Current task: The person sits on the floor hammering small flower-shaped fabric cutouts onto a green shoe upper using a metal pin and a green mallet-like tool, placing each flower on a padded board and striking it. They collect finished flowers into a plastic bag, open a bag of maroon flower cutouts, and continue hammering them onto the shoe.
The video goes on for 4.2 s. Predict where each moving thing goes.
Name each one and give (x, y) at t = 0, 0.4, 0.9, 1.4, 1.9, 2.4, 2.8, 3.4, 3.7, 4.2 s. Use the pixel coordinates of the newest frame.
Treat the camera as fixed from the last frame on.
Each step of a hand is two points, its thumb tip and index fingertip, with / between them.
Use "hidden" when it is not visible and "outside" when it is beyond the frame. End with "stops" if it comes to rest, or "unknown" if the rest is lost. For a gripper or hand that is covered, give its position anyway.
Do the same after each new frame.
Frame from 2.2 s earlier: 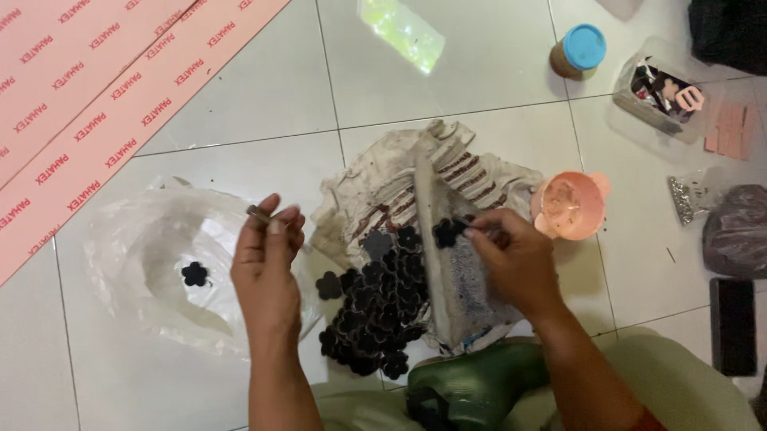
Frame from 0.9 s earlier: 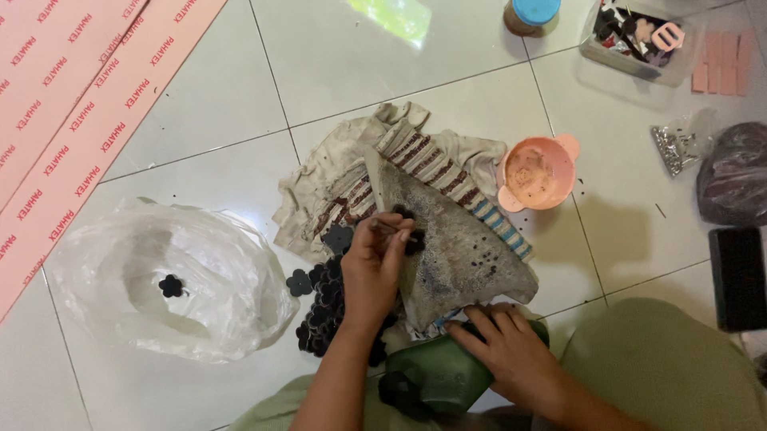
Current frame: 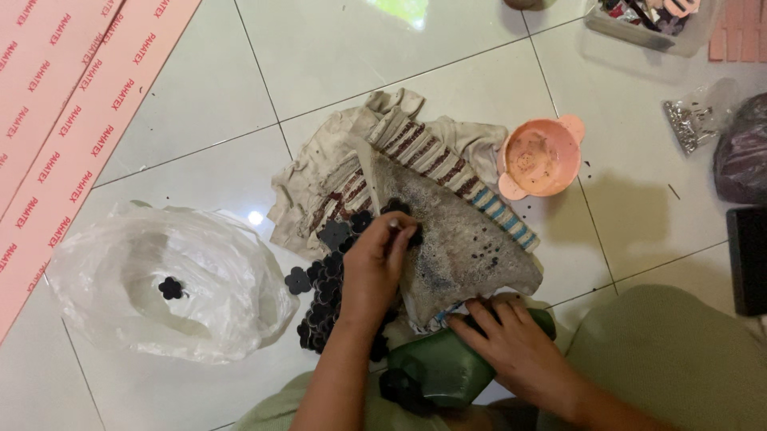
metal punch pin: (394, 227) (420, 239) (419, 235) (422, 235) (422, 235) (402, 233) (385, 221) (384, 195) (390, 196) (394, 198)
green shoe last: (460, 362) (495, 366) (668, 371) (688, 321) (567, 254) (515, 244) (465, 261) (510, 247) (495, 246) (492, 246)
left hand: (407, 236)/(404, 223) (416, 246)/(419, 232) (416, 247)/(415, 226) (418, 246)/(418, 227) (416, 247)/(418, 232) (409, 237)/(408, 224) (391, 227)/(397, 217) (395, 202)/(398, 192) (404, 202)/(406, 192) (407, 203)/(408, 194)
right hand: (496, 357)/(451, 314) outside/(521, 328) (518, 353)/(551, 260) (570, 356)/(612, 252) (540, 347)/(577, 268) (500, 315)/(540, 249) (480, 318)/(512, 248) (501, 300)/(533, 241) stops

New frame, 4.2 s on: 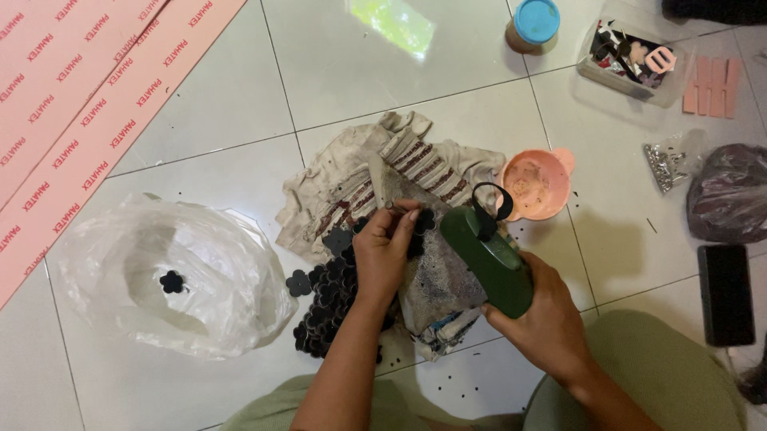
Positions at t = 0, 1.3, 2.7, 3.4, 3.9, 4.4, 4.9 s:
metal punch pin: (400, 210) (434, 212) hidden (392, 240) (239, 238) (79, 262) outside
green shoe last: (488, 261) (573, 242) (486, 256) (457, 243) (464, 272) stops
small stack of black flower cutouts: (416, 244) hidden hidden (428, 247) (416, 256) (410, 262) hidden
large bunch of black flower cutouts: (328, 304) (328, 304) (328, 304) (328, 304) (328, 304) (328, 304) (313, 312)
left hand: (412, 215)/(414, 207) (432, 225)/(429, 204) (426, 234)/(434, 213) (408, 248)/(415, 240) (254, 225)/(252, 226) (76, 242)/(89, 251) outside
right hand: (489, 309)/(525, 253) (550, 329)/(590, 250) (474, 308)/(504, 254) (438, 279)/(459, 233) (428, 265)/(425, 242) (405, 269)/(404, 243) (331, 309)/(343, 257)

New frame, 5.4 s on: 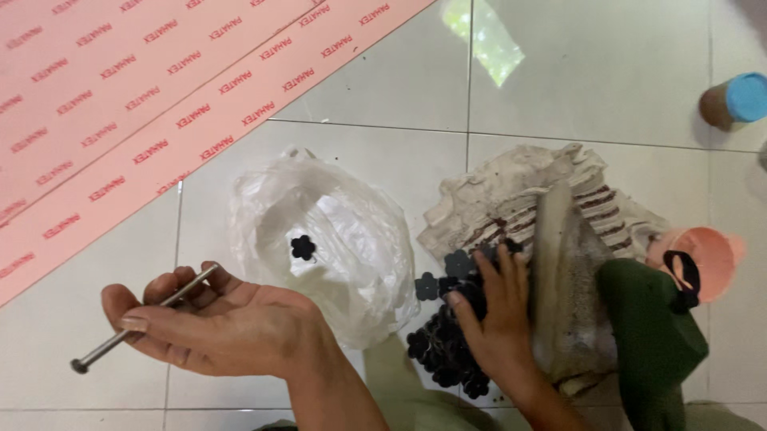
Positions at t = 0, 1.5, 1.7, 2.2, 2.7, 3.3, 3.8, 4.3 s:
metal punch pin: (145, 317) (170, 295) (169, 295) (178, 284) stops
left hand: (122, 323)/(111, 288) (160, 297)/(155, 257) (162, 295)/(155, 256) (172, 284)/(163, 248) stops
right hand: (455, 298)/(482, 256) (457, 382)/(442, 306) (459, 382)/(445, 309) (499, 327)/(520, 284) (495, 336)/(498, 292) (485, 375)/(503, 311) (464, 394)/(483, 325) (493, 380)/(507, 324)

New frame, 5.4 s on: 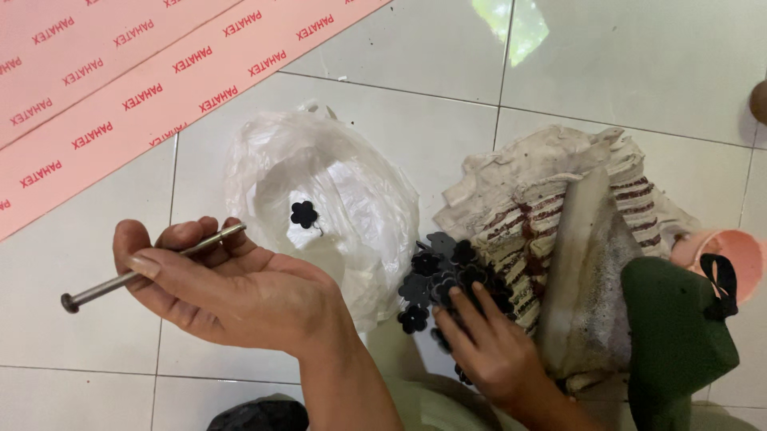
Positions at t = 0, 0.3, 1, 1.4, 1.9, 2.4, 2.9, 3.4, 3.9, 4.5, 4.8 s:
metal punch pin: (153, 266) (158, 261) (159, 260) (110, 330) (87, 347) (95, 337) (105, 324) (109, 320) (118, 303) (159, 268) (162, 268)
large bunch of black flower cutouts: (458, 293) (492, 304) (484, 314) (482, 309) (331, 195) (300, 210) stops
handful of black flower cutouts: hidden hidden hidden hidden hidden (420, 264) (410, 307) (442, 235) hidden hidden hidden
left hand: (137, 259)/(140, 224) (142, 258)/(138, 222) (141, 255)/(141, 221) (78, 322)/(69, 292) (50, 350)/(49, 321) (62, 337)/(60, 307) (74, 326)/(65, 295) (80, 320)/(75, 287) (93, 299)/(94, 266) (126, 279)/(110, 247) (135, 277)/(121, 252)
right hand: (452, 334)/(438, 306) (501, 323)/(496, 280) (499, 309)/(482, 271) (500, 297)/(479, 259) (335, 225)/(318, 175) (399, 298)/(416, 200) (413, 337)/(394, 284) (424, 238)/(415, 210) (428, 304)/(415, 258) (485, 316)/(477, 275) (505, 328)/(513, 310)

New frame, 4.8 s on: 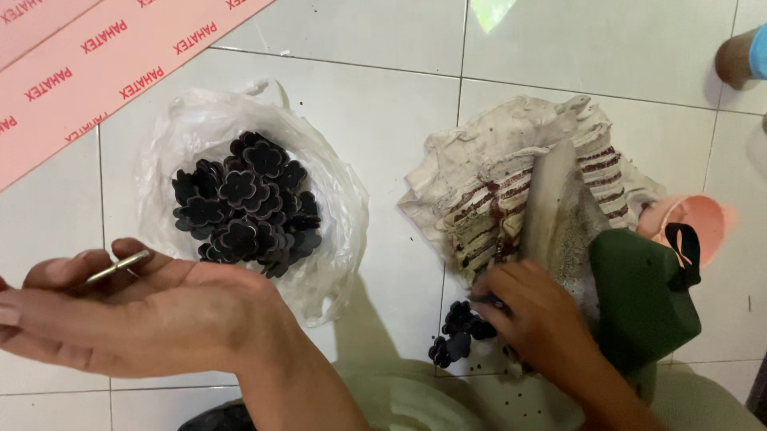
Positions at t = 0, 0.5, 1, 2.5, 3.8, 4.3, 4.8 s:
metal punch pin: (72, 291) (69, 289) (57, 294) (25, 343) outside (341, 143) hidden
large bunch of black flower cutouts: (247, 204) (247, 204) (247, 204) (247, 204) (105, 248) (112, 355) hidden
small bunch of black flower cutouts: (461, 333) (447, 342) (431, 351) (434, 276) hidden hidden hidden
white plastic bag: (253, 204) (253, 204) (253, 204) (253, 204) (121, 223) (135, 327) hidden
left hand: (32, 307)/(16, 278) (36, 310)/(10, 270) (33, 311)/(6, 268) outside outside (362, 136)/(358, 110) (479, 210)/(488, 183)
right hand: (474, 313)/(481, 295) (447, 371)/(429, 317) (437, 371)/(422, 337) (413, 309)/(416, 281) (211, 246)/(219, 222) (389, 331)/(374, 294) unknown

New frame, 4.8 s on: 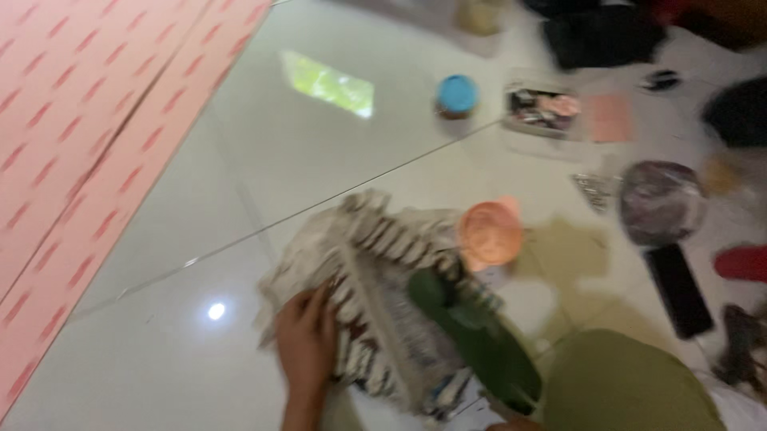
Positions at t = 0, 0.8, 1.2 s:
left hand: (331, 308)/(325, 287) (369, 189)/(356, 184) (360, 198)/(347, 192)

